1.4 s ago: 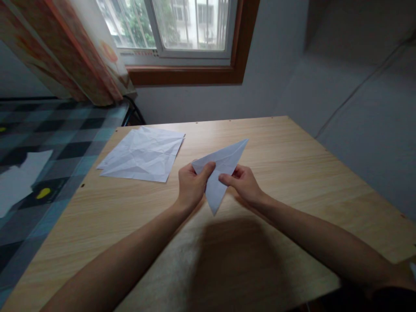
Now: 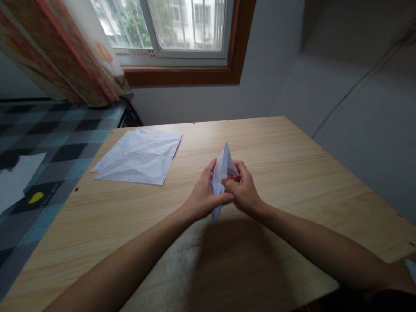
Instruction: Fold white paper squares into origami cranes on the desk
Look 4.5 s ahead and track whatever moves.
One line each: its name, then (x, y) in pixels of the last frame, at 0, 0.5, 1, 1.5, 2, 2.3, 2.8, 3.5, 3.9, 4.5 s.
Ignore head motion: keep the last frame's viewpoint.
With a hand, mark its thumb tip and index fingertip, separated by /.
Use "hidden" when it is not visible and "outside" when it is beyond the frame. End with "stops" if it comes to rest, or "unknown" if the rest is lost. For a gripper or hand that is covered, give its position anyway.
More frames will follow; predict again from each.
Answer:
left hand: (231, 196)/(218, 159) (210, 184)/(213, 157) (209, 189)/(215, 186) (208, 190)/(212, 187) (214, 193)/(211, 191) (206, 188)/(216, 181) (209, 187)/(213, 178) (207, 197)/(212, 186) (209, 181)/(212, 179) (213, 194)/(214, 192)
right hand: (223, 179)/(226, 166) (231, 173)/(225, 170) (220, 182)/(218, 163) (229, 194)/(226, 170) (222, 196)/(220, 186) (226, 191)/(229, 193) (229, 191)/(229, 193) (224, 197)/(229, 194) (226, 189)/(227, 193) (231, 196)/(219, 192)

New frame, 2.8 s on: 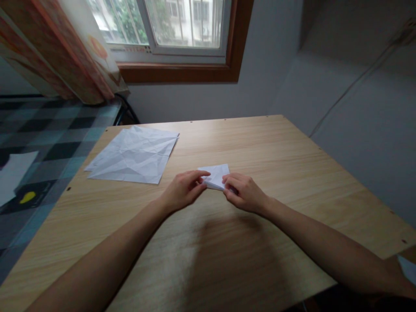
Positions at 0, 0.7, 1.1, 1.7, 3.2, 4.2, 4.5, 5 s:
small folded white origami paper: (215, 177) (214, 181) (216, 181) (217, 181) (220, 184) stops
left hand: (206, 186)/(210, 177) (204, 196)/(209, 185) (206, 180)/(209, 178) (210, 193)/(211, 191) (211, 202)/(216, 186) (215, 200)/(217, 185) (215, 203)/(217, 186) (218, 208)/(216, 164)
right hand: (225, 190)/(226, 192) (221, 196)/(226, 193) (223, 188)/(224, 192) (228, 195)/(216, 191) (237, 194)/(230, 186) (224, 193)/(217, 194) (233, 191)/(223, 186) (231, 201)/(228, 196)

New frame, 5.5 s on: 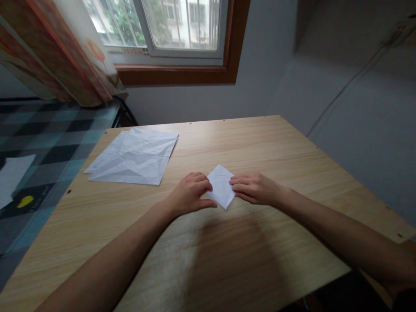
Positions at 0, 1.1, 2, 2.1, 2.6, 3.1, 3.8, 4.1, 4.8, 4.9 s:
small folded white origami paper: (221, 186) (217, 177) (212, 176) (212, 177) (212, 176) (208, 182) (214, 177) (214, 179) (215, 175) (216, 176)
left hand: (219, 208)/(212, 193) (216, 192)/(209, 194) (205, 184)/(201, 183) (207, 182)/(202, 182) (208, 177)/(208, 164) (199, 167)/(196, 160) (208, 182)/(212, 181) (207, 187)/(217, 187) (213, 189)/(210, 191) (213, 189)/(211, 188)
right hand: (236, 194)/(234, 194) (216, 196)/(215, 189) (221, 188)/(221, 190) (221, 186)/(219, 187) (220, 188)/(215, 190) (216, 202)/(209, 196) (218, 197)/(212, 196) (225, 185)/(223, 189) (219, 177)/(220, 180) (217, 176)/(213, 176)

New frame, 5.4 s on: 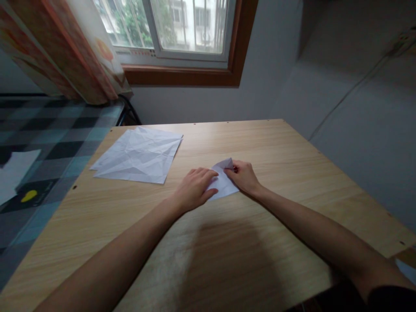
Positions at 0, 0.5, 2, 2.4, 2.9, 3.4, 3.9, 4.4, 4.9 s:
small folded white origami paper: (222, 180) (220, 186) (208, 175) (215, 176) (216, 175) (215, 173) (219, 176) (221, 183) (220, 183)
left hand: (215, 190)/(218, 176) (213, 189)/(215, 189) (210, 177)/(201, 160) (206, 176)/(200, 158) (216, 195)/(215, 182) (208, 181)/(208, 182) (211, 187)/(212, 185) (211, 189)/(216, 180) (211, 193)/(216, 179)
right hand: (226, 170)/(224, 171) (225, 193)/(217, 184) (221, 170)/(222, 165) (224, 178)/(218, 161) (225, 191)/(219, 180) (223, 182)/(229, 185) (221, 197)/(220, 197) (239, 178)/(227, 171) (240, 179)/(228, 169)

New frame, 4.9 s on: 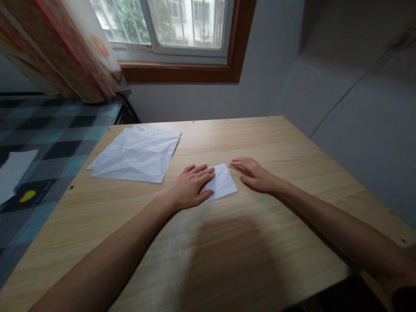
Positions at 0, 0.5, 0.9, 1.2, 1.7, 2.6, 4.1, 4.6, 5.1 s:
small folded white origami paper: (220, 182) (220, 182) (217, 180) (218, 179) (216, 181) (218, 179) (214, 173) stops
left hand: (210, 192)/(215, 178) (211, 193)/(216, 178) (213, 190)/(216, 178) (215, 196)/(216, 179) (215, 192)/(215, 168) (211, 188)/(209, 184) (205, 181)/(204, 181) (205, 174)/(208, 154) (212, 182)/(213, 183)
right hand: (240, 177)/(228, 167) (232, 179)/(223, 166) (222, 178)/(225, 176) (223, 192)/(214, 194) (225, 189)/(222, 184) (231, 181)/(228, 183) (227, 185)/(224, 185) (222, 185)/(216, 188) (212, 196)/(209, 187)

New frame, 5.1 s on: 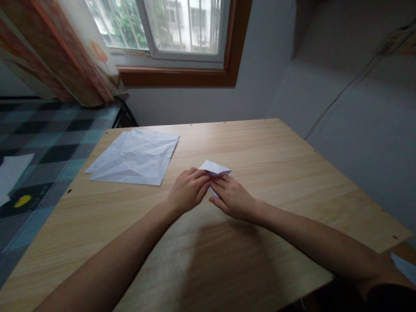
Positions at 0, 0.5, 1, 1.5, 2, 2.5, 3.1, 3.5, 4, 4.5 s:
small folded white origami paper: (214, 174) (214, 179) (215, 173) (218, 175) (218, 173) (219, 181) (219, 180) (216, 187) (218, 183) (218, 183)
left hand: (210, 184)/(211, 185) (209, 192)/(210, 187) (211, 191)/(210, 189) (210, 193)/(215, 189) (208, 196)/(216, 183) (213, 202)/(214, 185) (208, 190)/(209, 187) (206, 192)/(217, 187) (213, 192)/(212, 189) (213, 192)/(213, 185)
right hand: (210, 197)/(207, 189) (224, 190)/(223, 193) (217, 177)/(214, 175) (223, 170)/(220, 155) (226, 161)/(219, 164) (226, 185)/(220, 174) (227, 190)/(225, 185) (230, 179)/(222, 182) (225, 195)/(222, 183) (225, 193)/(223, 186)

